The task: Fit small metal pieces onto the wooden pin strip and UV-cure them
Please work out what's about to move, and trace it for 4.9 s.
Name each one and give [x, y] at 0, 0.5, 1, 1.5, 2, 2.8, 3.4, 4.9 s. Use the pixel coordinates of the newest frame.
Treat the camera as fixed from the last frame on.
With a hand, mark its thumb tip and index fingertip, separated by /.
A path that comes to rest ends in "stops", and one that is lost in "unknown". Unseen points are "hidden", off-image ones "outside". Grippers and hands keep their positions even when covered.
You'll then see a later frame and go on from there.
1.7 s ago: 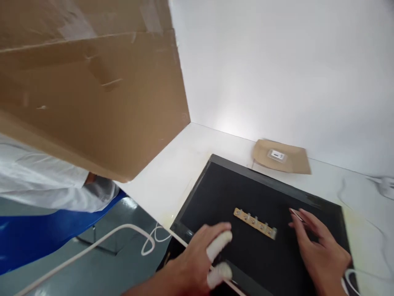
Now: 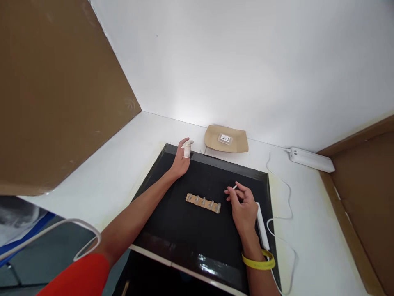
long thin metal pin: [235, 187] [233, 189] [230, 186] [233, 179] [233, 180] [220, 166] [223, 163] [229, 164]
left hand: [188, 146]/[190, 139] [188, 145]/[191, 140] [191, 143]/[193, 142] [190, 142]/[192, 139] [190, 142]/[193, 141] [207, 154]/[202, 146] [194, 139]/[197, 148] [186, 142]/[194, 139]
right hand: [230, 186]/[234, 183] [226, 186]/[233, 187] [227, 183]/[232, 186] [231, 181]/[235, 177] [231, 181]/[235, 175] [220, 165]/[219, 162] [220, 162]/[223, 160] [221, 163]/[228, 162]

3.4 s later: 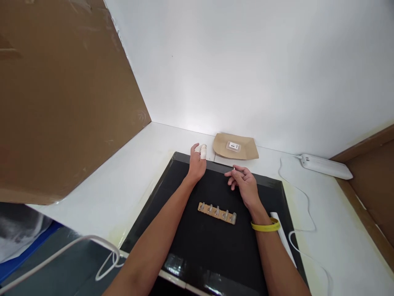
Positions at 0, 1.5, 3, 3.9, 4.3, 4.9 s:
left hand: [204, 146]/[207, 155] [197, 149]/[204, 146] [208, 220]/[211, 209] [211, 216]/[211, 210] [209, 213]/[210, 210] [209, 211]/[210, 211]

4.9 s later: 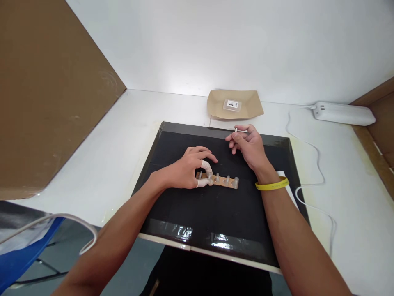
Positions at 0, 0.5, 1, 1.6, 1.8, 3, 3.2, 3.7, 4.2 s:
left hand: [207, 180]/[208, 179] [207, 184]/[210, 176] [212, 194]/[215, 176] [211, 186]/[214, 175] [210, 187]/[213, 174] [209, 189]/[209, 175] [209, 186]/[208, 176] [207, 182]/[208, 177] [207, 179]/[209, 178]

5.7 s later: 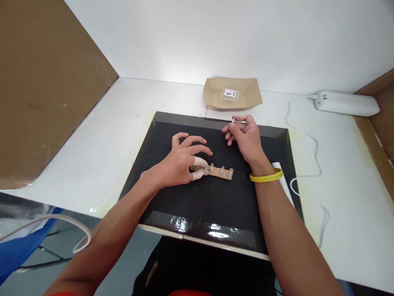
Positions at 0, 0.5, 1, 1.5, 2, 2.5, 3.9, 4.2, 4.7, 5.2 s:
small silver metal piece: [206, 169] [205, 168] [199, 141] [203, 141] [203, 139] [201, 138] [206, 153] stops
left hand: [204, 165]/[204, 169] [202, 167]/[203, 170] [201, 146]/[198, 147] [203, 145]/[204, 146] [202, 148]/[205, 143] [204, 144]/[205, 142] [211, 140]/[207, 137] [203, 130]/[200, 131] [190, 133]/[187, 142] [185, 141]/[187, 141]

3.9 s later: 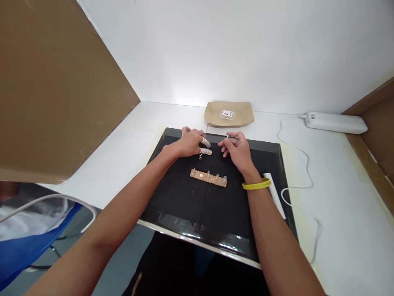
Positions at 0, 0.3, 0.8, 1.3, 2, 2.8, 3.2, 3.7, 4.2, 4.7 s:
left hand: [211, 152]/[208, 149] [204, 144]/[201, 144] [193, 145]/[190, 153] [189, 152]/[191, 152] [181, 162]/[179, 159] [186, 160]/[183, 158] [192, 154]/[191, 147] [202, 159]/[201, 160] [193, 161]/[192, 158] [185, 158]/[181, 157]

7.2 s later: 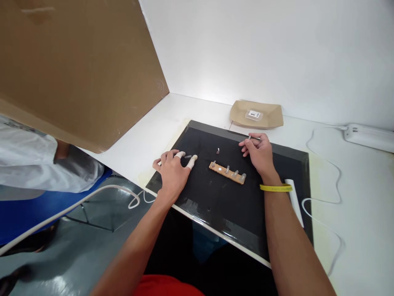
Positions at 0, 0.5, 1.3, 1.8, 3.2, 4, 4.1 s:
small translucent cap: [188, 156] [187, 156] [189, 155] [189, 155] [219, 147] stops
left hand: [194, 156]/[188, 156] [191, 155]/[186, 158] [195, 155]/[188, 154] [196, 153]/[190, 157] [221, 152]/[219, 148] [216, 156]/[215, 146] [215, 156]/[215, 148]

